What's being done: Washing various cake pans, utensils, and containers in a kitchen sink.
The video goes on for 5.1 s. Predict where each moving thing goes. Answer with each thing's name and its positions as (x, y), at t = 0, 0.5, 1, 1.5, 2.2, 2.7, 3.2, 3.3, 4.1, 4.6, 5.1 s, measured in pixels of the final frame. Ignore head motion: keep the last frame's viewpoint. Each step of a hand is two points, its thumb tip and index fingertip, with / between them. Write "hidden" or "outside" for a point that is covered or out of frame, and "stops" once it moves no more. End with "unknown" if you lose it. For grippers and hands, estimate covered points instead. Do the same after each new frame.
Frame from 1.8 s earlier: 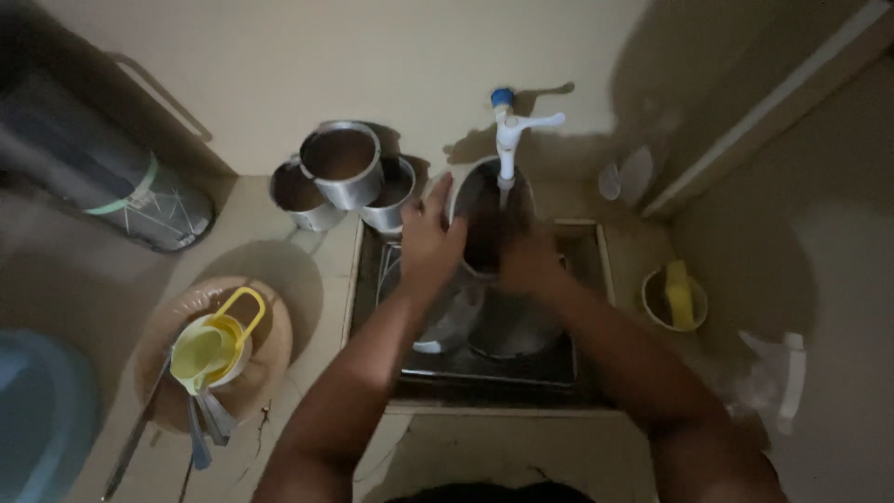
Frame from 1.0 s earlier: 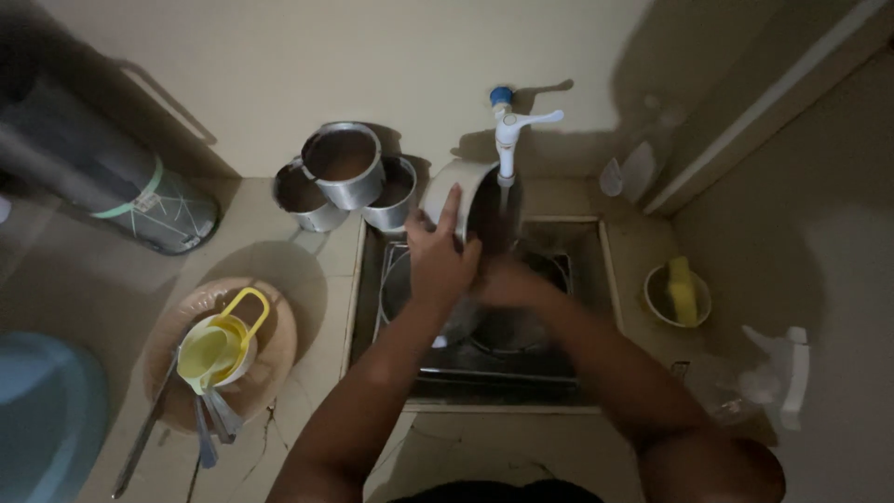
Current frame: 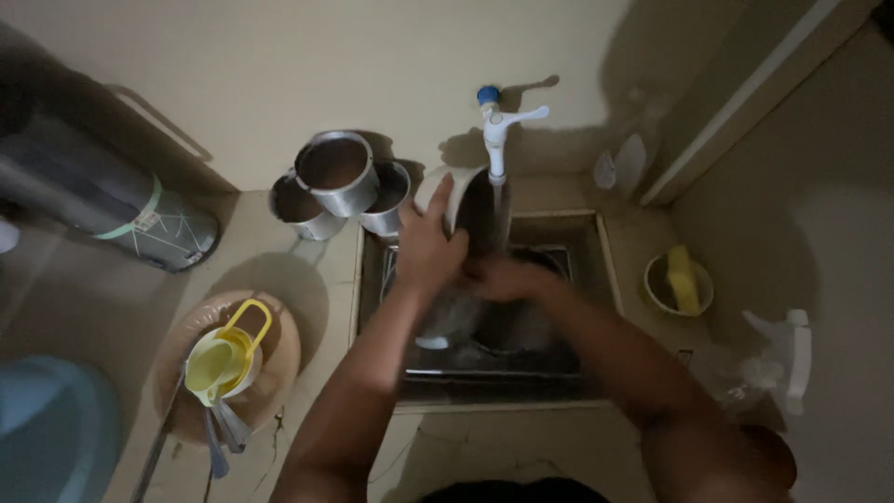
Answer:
wide round aluminum cake pan: (462, 218) (463, 216) (462, 219) (462, 221) (459, 219) (446, 236) (481, 235) (492, 247) (531, 207) (546, 194) (544, 212)
left hand: (460, 235)/(442, 171) (462, 248)/(436, 185) (457, 242)/(444, 178) (460, 246)/(448, 180) (466, 259)/(433, 190) (455, 229)/(426, 188) (420, 215)/(447, 231) (428, 214)/(469, 227) (491, 207)/(484, 193) (528, 225)/(531, 204) (506, 196)/(501, 193)
right hand: (460, 291)/(448, 277) (460, 290)/(452, 269) (460, 287)/(460, 261) (465, 282)/(464, 235) (455, 289)/(455, 282) (465, 292)/(456, 278) (525, 205)/(537, 223) (506, 244)/(538, 247) (537, 257)/(587, 177) (555, 232)/(602, 182) (573, 215)/(600, 185)

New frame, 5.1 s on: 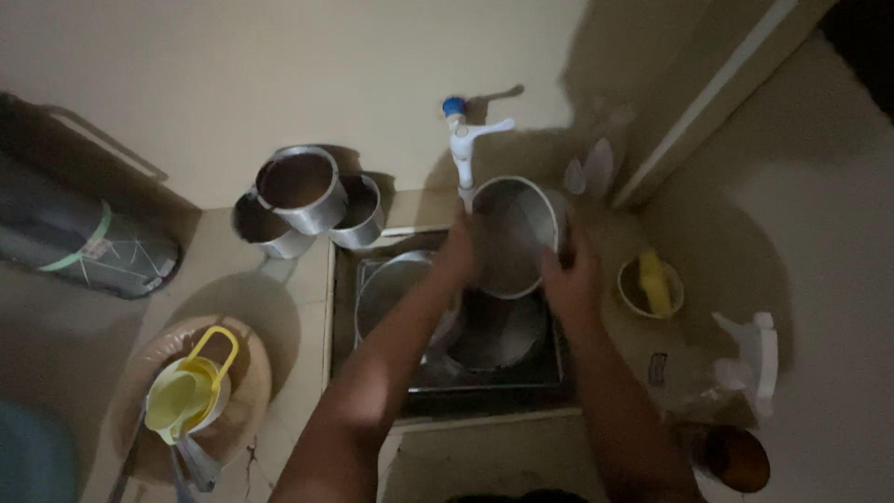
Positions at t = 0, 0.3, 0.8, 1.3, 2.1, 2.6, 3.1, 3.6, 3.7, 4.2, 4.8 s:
wide round aluminum cake pan: (515, 238) (508, 231) (505, 227) (510, 234) (506, 233) (507, 230) (515, 222) (515, 204) (517, 213) (498, 241) (501, 242)
left hand: (476, 219)/(471, 215) (466, 245)/(459, 249) (463, 248)/(457, 247) (463, 240)/(459, 246) (476, 246)/(477, 233) (487, 242)/(484, 221) (481, 250)/(480, 247) (487, 245)/(473, 242) (504, 259)/(489, 250) (455, 223)/(451, 219) (476, 226)/(465, 226)
right hand: (544, 245)/(569, 212) (537, 244)/(569, 218) (515, 257)/(574, 206) (522, 250)/(568, 207) (526, 242)/(544, 197) (511, 250)/(541, 194) (516, 251)/(556, 194) (493, 259)/(542, 196) (503, 255)/(555, 193) (521, 244)/(554, 221) (509, 257)/(524, 210)

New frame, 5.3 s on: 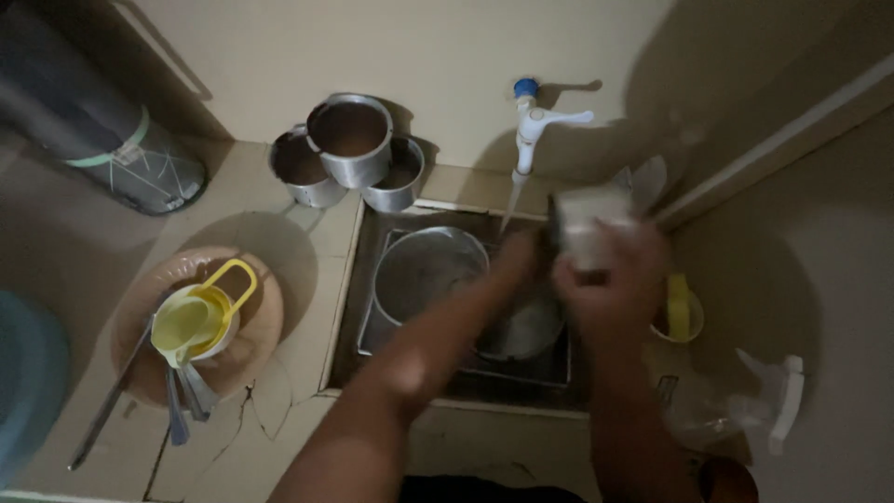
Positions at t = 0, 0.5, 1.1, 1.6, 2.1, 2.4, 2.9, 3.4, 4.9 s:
wide round aluminum cake pan: (592, 228) (539, 270) (310, 277) (280, 272) stops
small deep aluminum cake pan: (351, 138) (351, 138) (351, 138) (351, 138) (341, 155) (426, 211) (553, 304) (555, 311) (556, 206)
tan plate with yellow measuring cups and utensils: (197, 327) (197, 327) (143, 382) (156, 392) stops
left hand: (552, 236)/(564, 232) (348, 287)/(338, 268) (251, 375)/(233, 339) (254, 423)/(248, 385) (257, 453)/(256, 424) (305, 425)/(307, 402) (402, 354)/(394, 318) (444, 328)/(434, 291) (515, 249)/(536, 235)
right hand: (560, 262)/(589, 227) (574, 250)/(569, 234) (344, 286)/(351, 256) (332, 205)/(328, 161) (336, 196)/(346, 182) (429, 253)/(441, 237) (560, 313)/(560, 301) (534, 277)/(553, 274) (535, 216)/(573, 180)

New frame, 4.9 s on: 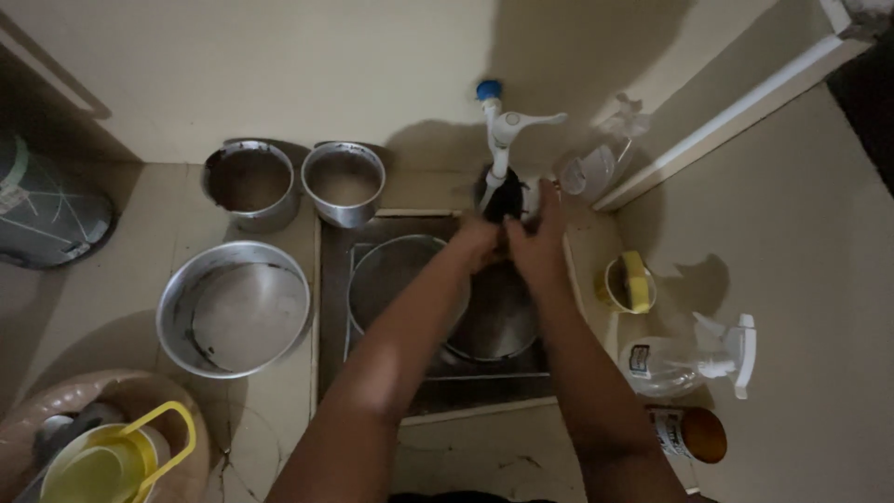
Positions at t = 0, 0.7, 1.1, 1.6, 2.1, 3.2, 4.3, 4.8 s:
small deep aluminum cake pan: (514, 200) (518, 214) (519, 199) (519, 204) (516, 200) (520, 217) (419, 251) (370, 300)
left hand: (477, 246)/(496, 229) (519, 210)/(525, 220) (499, 217)/(502, 219) (490, 220)/(485, 214) (494, 218)/(485, 215) (505, 214)/(507, 211) (383, 242)/(382, 225) (342, 303)/(359, 288)
right hand: (509, 221)/(543, 181) (521, 221)/(541, 183) (513, 221)/(551, 181) (508, 222)/(552, 179) (505, 220)/(544, 174) (509, 235)/(540, 188) (553, 193)/(549, 170) (542, 277)/(532, 290)

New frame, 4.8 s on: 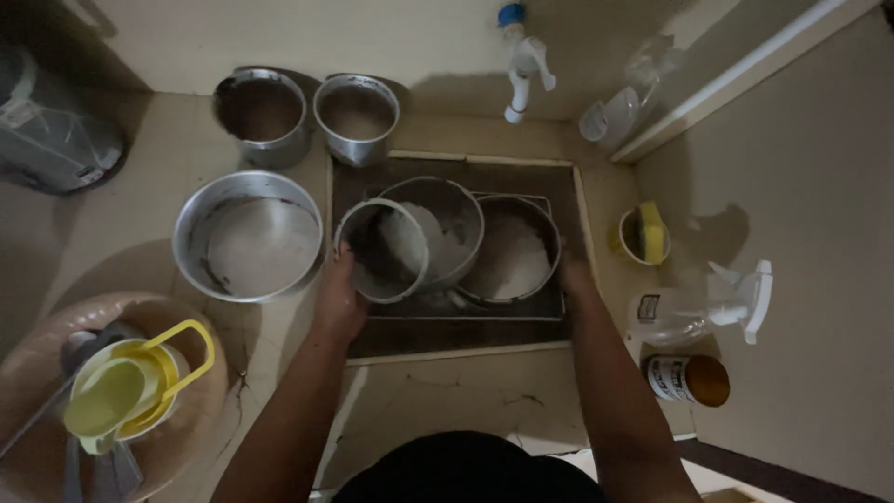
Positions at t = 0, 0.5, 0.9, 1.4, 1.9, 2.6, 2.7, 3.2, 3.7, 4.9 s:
left hand: (354, 252)/(371, 238) (332, 249)/(343, 240) (331, 245)/(340, 234) (335, 239)/(350, 230) (340, 238)/(346, 224) (341, 242)/(349, 231) (343, 242)/(349, 231) (344, 245)/(348, 236) (345, 246)/(351, 235) (349, 241)/(357, 231)
right hand: (563, 237)/(550, 250) (560, 241)/(555, 253) (563, 246)/(564, 253) (561, 247)/(564, 254) (557, 254)/(562, 263) (562, 251)/(560, 262) (564, 251)/(562, 262) (563, 250)/(565, 272) (562, 255)/(563, 265) (563, 250)/(563, 261)

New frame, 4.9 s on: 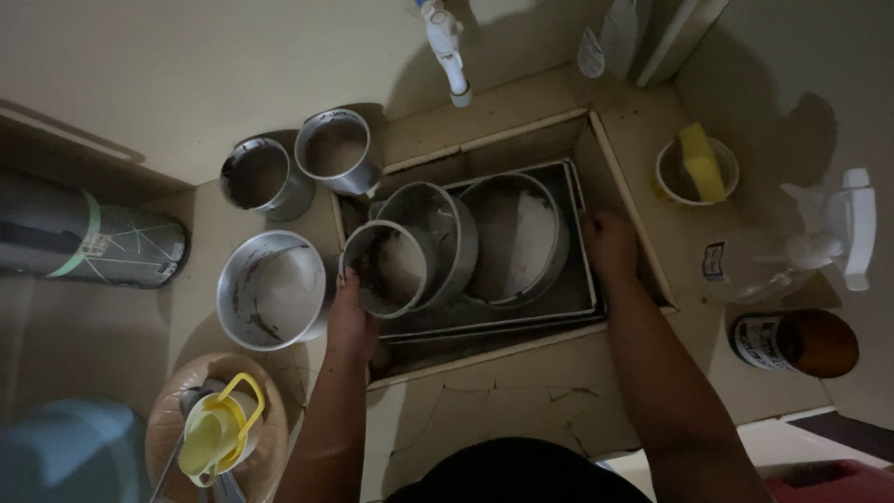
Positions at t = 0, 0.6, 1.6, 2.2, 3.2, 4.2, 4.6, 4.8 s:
small deep aluminum cake pan: (386, 268) (389, 269) (393, 254) (425, 208) (451, 141) (494, 111) (475, 127) (462, 131)
left hand: (346, 271)/(359, 258) (350, 275)/(364, 262) (358, 266)/(382, 265) (375, 215)/(385, 199) (426, 133)/(424, 134) (483, 114)/(496, 121) (449, 128)/(424, 98) (447, 129)/(442, 133)
right hand: (582, 214)/(589, 224) (587, 221)/(593, 221) (593, 222)/(596, 228) (585, 181)/(584, 174) (433, 184)/(443, 181) (469, 169)/(479, 160) (471, 185)/(479, 179) (460, 158)/(454, 147)

